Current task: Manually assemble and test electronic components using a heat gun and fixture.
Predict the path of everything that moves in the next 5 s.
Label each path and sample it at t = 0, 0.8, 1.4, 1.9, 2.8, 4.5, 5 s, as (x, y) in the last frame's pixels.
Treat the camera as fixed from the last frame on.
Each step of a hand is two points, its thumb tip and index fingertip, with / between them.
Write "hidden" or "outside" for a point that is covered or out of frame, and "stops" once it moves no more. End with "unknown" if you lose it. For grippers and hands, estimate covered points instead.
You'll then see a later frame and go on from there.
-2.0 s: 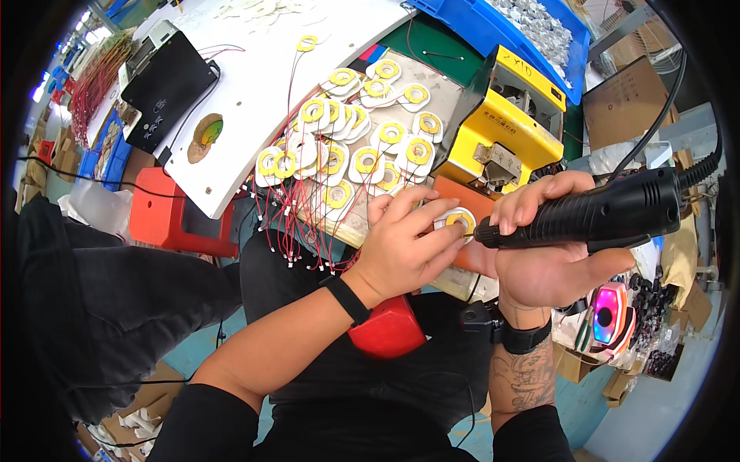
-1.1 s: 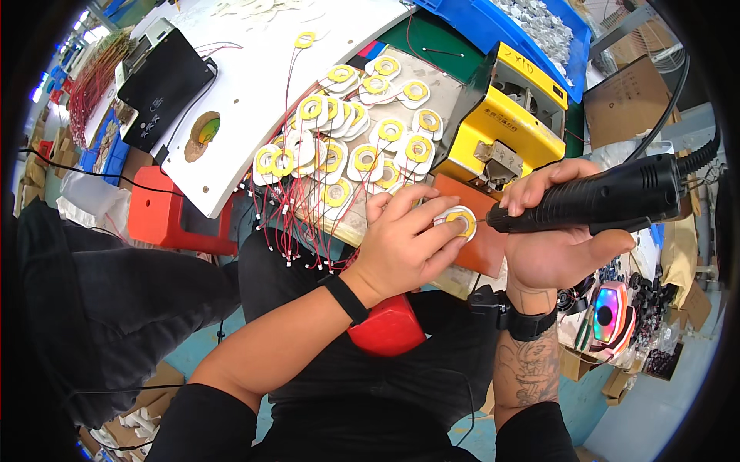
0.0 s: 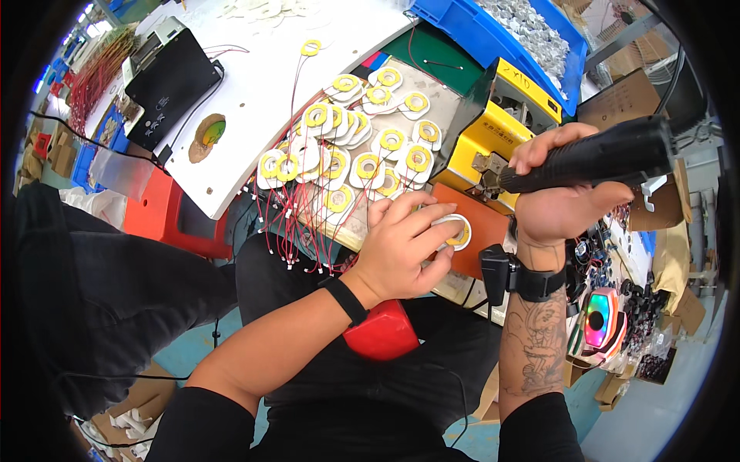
black corded electric screwdriver: (592, 158) (576, 212) (576, 219) (576, 222) (568, 217) (615, 311) (657, 284)
white and yellow wired disc component: (453, 232) (455, 231) (453, 230) (453, 231) (452, 232) (406, 142) hidden
left hand: (447, 251)/(455, 233) (453, 249)/(455, 212) (450, 244)/(454, 227) (452, 244)/(460, 225) (453, 250)/(457, 216) (418, 163)/(400, 143) (481, 367)/(490, 361)
right hand: (638, 211)/(562, 131) (631, 270)/(539, 177) (627, 289)/(541, 185) (630, 293)/(545, 189) (621, 301)/(535, 189) (638, 351)/(591, 277) (690, 273)/(677, 265)

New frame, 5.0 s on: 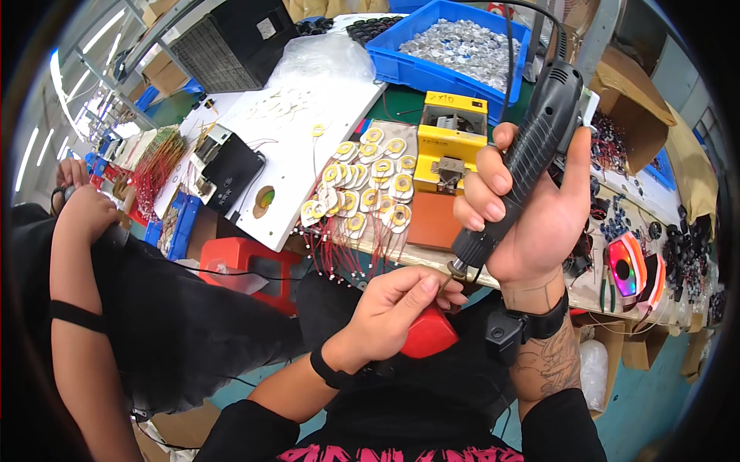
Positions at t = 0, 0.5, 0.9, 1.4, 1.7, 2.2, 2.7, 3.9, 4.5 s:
black corded electric screwdriver: (526, 162) (534, 178) (596, 192) (598, 190) (597, 192) (594, 194) (603, 191) (598, 206) (595, 206)
small metal ring: (456, 269) (435, 280) (436, 302) (441, 305) (443, 306) (442, 307) (444, 307) (447, 316) (444, 317)
left hand: (429, 277)/(454, 287) (437, 288)/(441, 264) (438, 319)/(439, 280) (445, 320)/(441, 287) (448, 321)/(443, 289) (448, 320)/(441, 288) (450, 323)/(441, 291) (457, 331)/(446, 299) (457, 330)/(446, 299)
right hand: (587, 137)/(508, 135) (619, 163)/(531, 143) (674, 173)/(600, 141) (675, 172)/(601, 154) unknown

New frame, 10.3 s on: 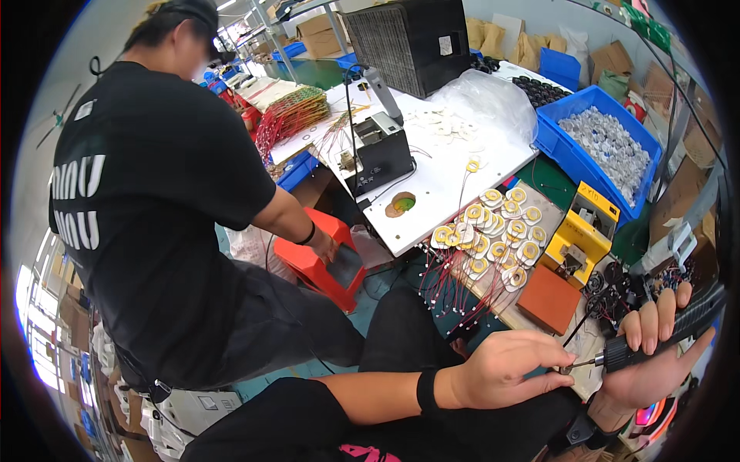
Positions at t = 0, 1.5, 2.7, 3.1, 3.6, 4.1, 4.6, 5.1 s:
black corded electric screwdriver: (671, 327) (662, 335) (656, 325) (636, 326) (624, 327) (621, 333) (608, 329) (601, 313)
small metal ring: (564, 368) (546, 352) hidden hidden hidden hidden hidden hidden
left hand: (562, 381)/(570, 354) (543, 361)/(550, 343) (559, 371)/(565, 350) (528, 363)/(538, 328) (411, 374)/(414, 353) (417, 371)/(425, 352) (409, 369)/(415, 352) (402, 368)/(407, 350)
right hand: (705, 317)/(683, 297) (693, 361)/(655, 317) (696, 336)/(657, 302) (663, 350)/(618, 315) (609, 329)/(609, 323) (609, 331)/(610, 326) (594, 323)/(599, 314) (585, 308)/(587, 306)

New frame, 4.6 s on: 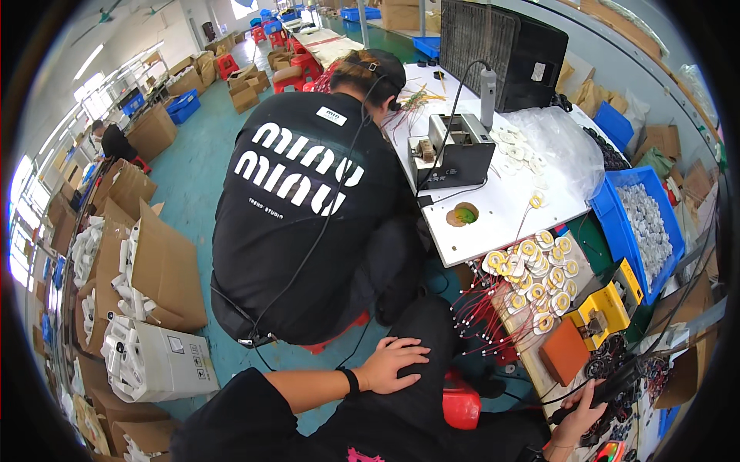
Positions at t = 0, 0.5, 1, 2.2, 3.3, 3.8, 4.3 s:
black corded electric screwdriver: (601, 390) (600, 376) (598, 377) (613, 375) (611, 348) (608, 361) (604, 375)
left hand: (415, 377)/(426, 362) (409, 375)/(419, 359) (407, 377)/(416, 361) outside (567, 220)/(624, 170) (356, 197)/(317, 182) unknown
right hand: (593, 382)/(597, 376) (590, 368)/(590, 366) (589, 370)/(588, 369) (596, 372)/(595, 371) (594, 359)/(598, 358) (585, 378)/(605, 370) (585, 374)/(591, 374)

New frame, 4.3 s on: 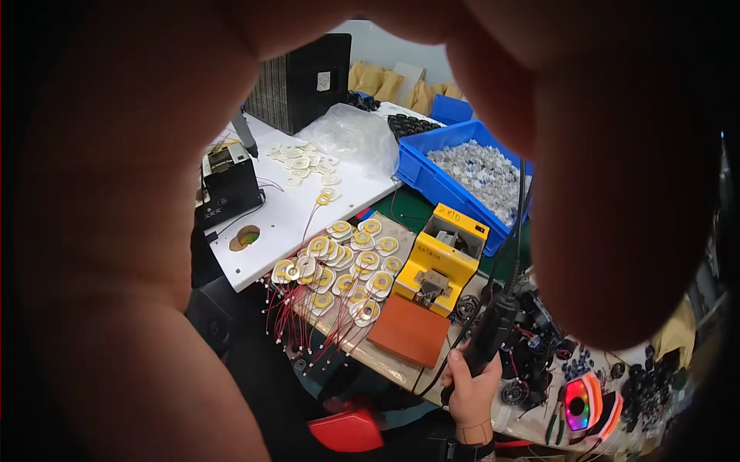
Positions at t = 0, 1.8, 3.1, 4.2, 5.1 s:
black corded electric screwdriver: (486, 341) (466, 241) (437, 317) stops
white and yellow wired disc component: (324, 198) hidden (254, 379) (280, 363) (282, 376)
right hand: (452, 352)/(465, 347) (441, 375)/(450, 374) (433, 379)/(480, 358) (306, 410)/(308, 399) (325, 378)/(332, 373)

